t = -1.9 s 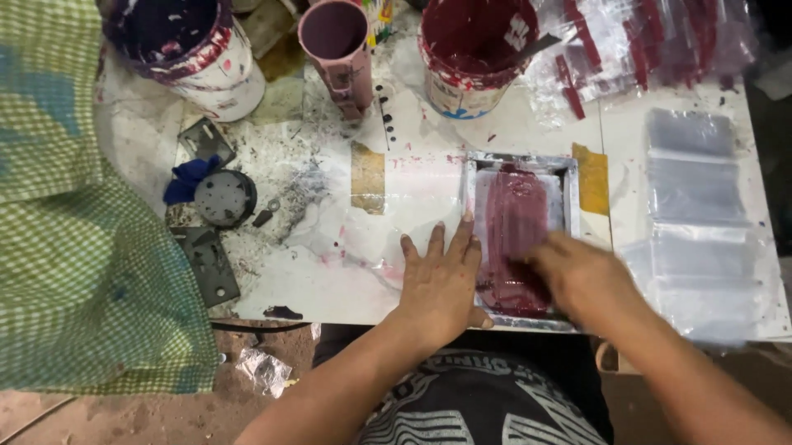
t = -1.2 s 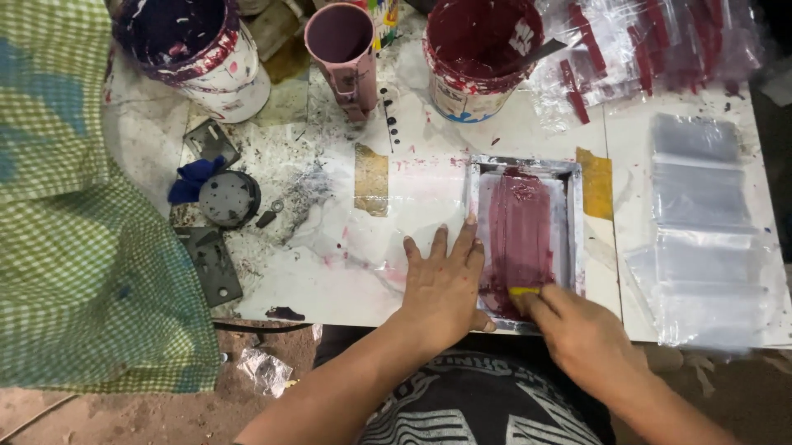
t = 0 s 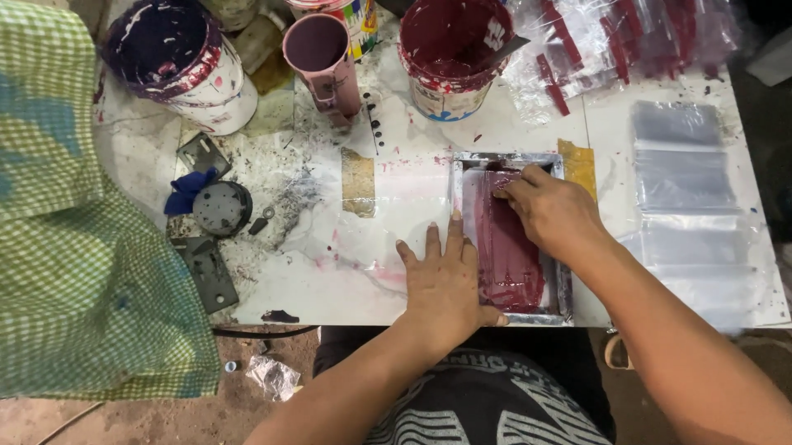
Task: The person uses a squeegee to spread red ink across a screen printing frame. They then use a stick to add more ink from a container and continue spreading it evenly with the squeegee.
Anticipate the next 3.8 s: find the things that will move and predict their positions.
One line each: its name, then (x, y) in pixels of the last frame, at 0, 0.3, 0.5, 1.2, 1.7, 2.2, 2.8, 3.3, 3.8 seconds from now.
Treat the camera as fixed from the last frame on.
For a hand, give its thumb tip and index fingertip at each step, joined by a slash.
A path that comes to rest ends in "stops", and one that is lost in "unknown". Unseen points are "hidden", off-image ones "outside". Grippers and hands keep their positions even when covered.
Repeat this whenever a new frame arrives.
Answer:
yellow squeegee: (504, 192) (497, 280) (502, 227) (501, 287) (494, 176) (494, 168) (498, 235) (496, 170) (493, 195)
right hand: (513, 198)/(511, 196) (529, 304)/(509, 284) (522, 230)/(515, 223) (533, 310)/(511, 291) (510, 187)/(507, 179) (511, 171)/(509, 167) (520, 237)/(515, 228) (517, 177)/(515, 167) (514, 209)/(509, 200)

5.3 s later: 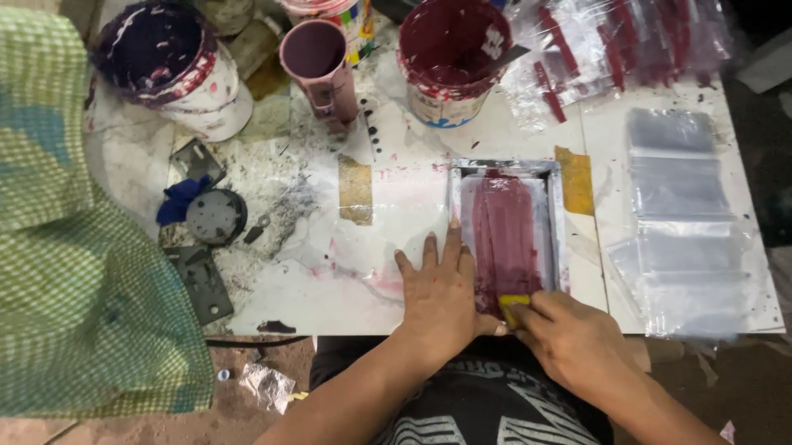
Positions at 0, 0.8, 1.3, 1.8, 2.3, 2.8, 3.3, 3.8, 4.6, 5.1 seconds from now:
metal screen printing frame: (506, 245) (520, 242) (513, 243) (514, 243) (487, 236) (416, 242) (416, 243) (428, 243) (452, 241) (458, 239)
yellow squeegee: (514, 307) (487, 313) stops
clear plastic bag with red stripe: hidden hidden hidden hidden (552, 237) (510, 242) (516, 244) (531, 242) (538, 241) (541, 242)
left hand: (506, 330)/(466, 253) (478, 258)/(469, 242) (470, 245)/(447, 249) (457, 244)/(447, 251) (436, 240)/(422, 244) (370, 251)/(357, 259) (363, 250)/(352, 264) (374, 248)/(363, 261) (398, 241)/(389, 253) (406, 242)/(395, 252)
right hand: (520, 327)/(515, 312) (577, 247)/(580, 253) (580, 245)/(581, 252) (578, 246)/(580, 252) (580, 244)/(582, 250) (567, 260)/(558, 247) (582, 263)/(566, 246) (591, 265)/(577, 241) (581, 275)/(574, 254) (551, 315)/(548, 295)

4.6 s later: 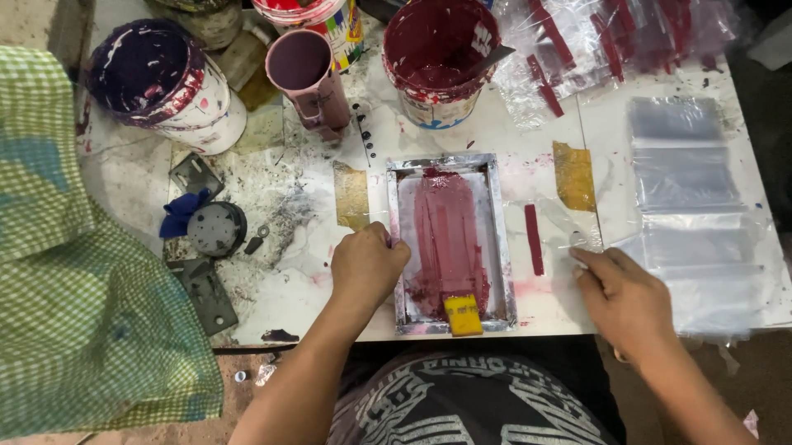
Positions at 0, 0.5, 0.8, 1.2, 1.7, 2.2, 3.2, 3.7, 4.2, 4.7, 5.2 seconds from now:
metal screen printing frame: (449, 244) (455, 241) (471, 240) stops
left hand: (395, 246)/(387, 258) (403, 246)/(393, 257) (415, 245)/(403, 256) (417, 247)/(404, 259) (419, 247)/(407, 258) stops
right hand: (582, 273)/(575, 251) (552, 315)/(548, 294) (544, 331)/(543, 307) (546, 330)/(547, 306) (547, 328)/(548, 306) (548, 327)/(548, 307) (548, 327)/(548, 307) (548, 327)/(549, 308) (547, 327)/(549, 309) (547, 326)/(547, 309) (538, 323)/(543, 315)

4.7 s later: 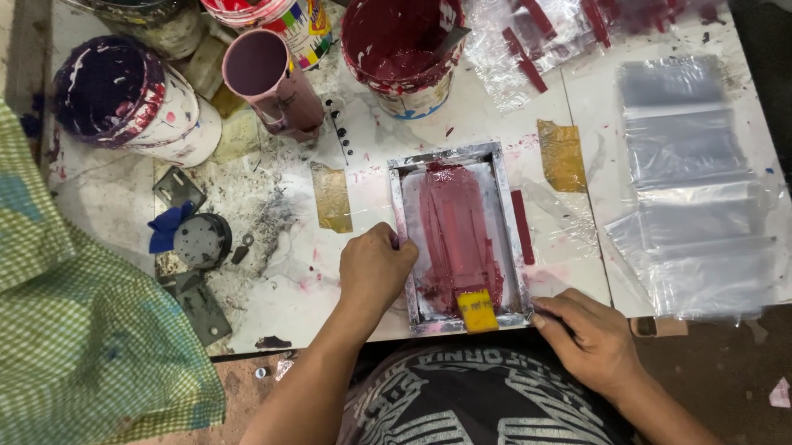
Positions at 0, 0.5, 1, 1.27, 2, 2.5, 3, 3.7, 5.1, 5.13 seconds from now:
metal screen printing frame: (459, 237) (458, 239) (455, 236) (457, 237) (457, 240) (453, 241) (452, 244) (454, 244) (444, 245) (444, 246)
yellow squeegee: (478, 311) (478, 311) (478, 311) (478, 311) (478, 311) (478, 311) (470, 312) (437, 172) (438, 187) (440, 187)
left hand: (404, 246)/(393, 258) (405, 246)/(395, 260) (414, 248)/(390, 221) (416, 248)/(396, 212) (431, 276)/(402, 231) (445, 331)/(410, 247) (445, 332)/(411, 249) (443, 339)/(413, 254) (430, 339)/(405, 256) (430, 339)/(405, 256)
right hand: (535, 319)/(535, 302) (529, 315)/(533, 307) (525, 315)/(525, 289) (525, 315)/(524, 288) (528, 313)/(524, 292) (520, 306)/(522, 292) (472, 334)/(470, 313) (450, 174)/(446, 167) (449, 187)/(446, 178) (448, 187)/(446, 177)

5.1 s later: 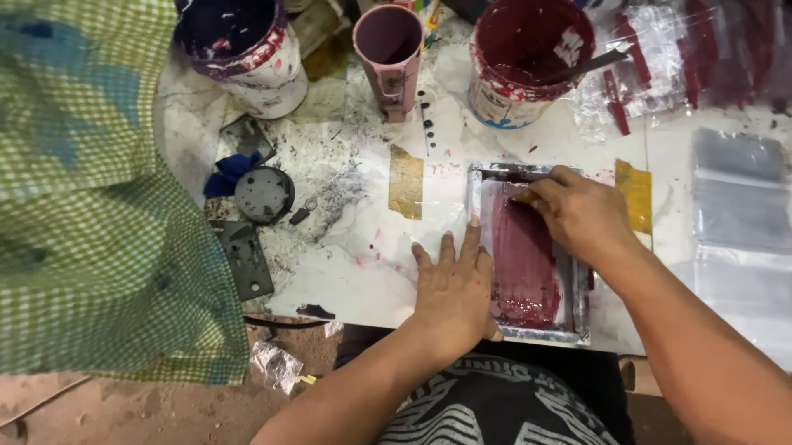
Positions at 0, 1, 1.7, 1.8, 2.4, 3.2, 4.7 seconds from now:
yellow squeegee: (520, 197) (522, 253) (527, 191) (520, 196) (522, 176) (532, 219) (536, 245)
right hand: (532, 198)/(531, 189) (542, 262)/(530, 252) (534, 199)/(534, 191) (527, 201)/(526, 192) (530, 184)/(528, 177) (536, 223)/(539, 224) (540, 248)/(531, 243)

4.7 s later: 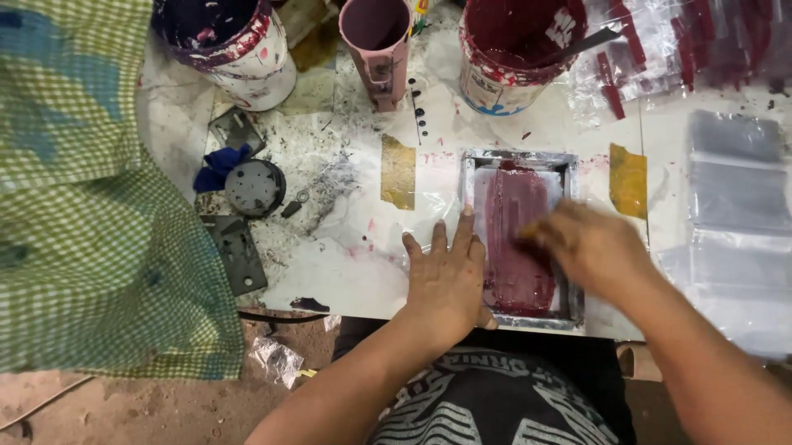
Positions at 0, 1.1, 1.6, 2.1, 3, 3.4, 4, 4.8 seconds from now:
yellow squeegee: (530, 232) (522, 166) (516, 304) (518, 312) (525, 318) stops
clear plastic bag with red stripe: (587, 247) (587, 247) (587, 247) (587, 247) (639, 209) (644, 205) (632, 206) (642, 206)
left hand: (494, 327)/(475, 245) (490, 327)/(474, 243) (495, 324)/(475, 246) (494, 323)/(475, 241) (482, 232)/(462, 224) (482, 234)/(459, 238) (481, 234)/(457, 239) (478, 234)/(457, 245)
right hand: (533, 236)/(525, 231) (528, 170)/(527, 162) (547, 319)/(518, 299) (526, 334)/(524, 312) (656, 278)/(657, 263) (654, 275)/(656, 259) (652, 274)/(655, 258) (651, 273)/(648, 262)

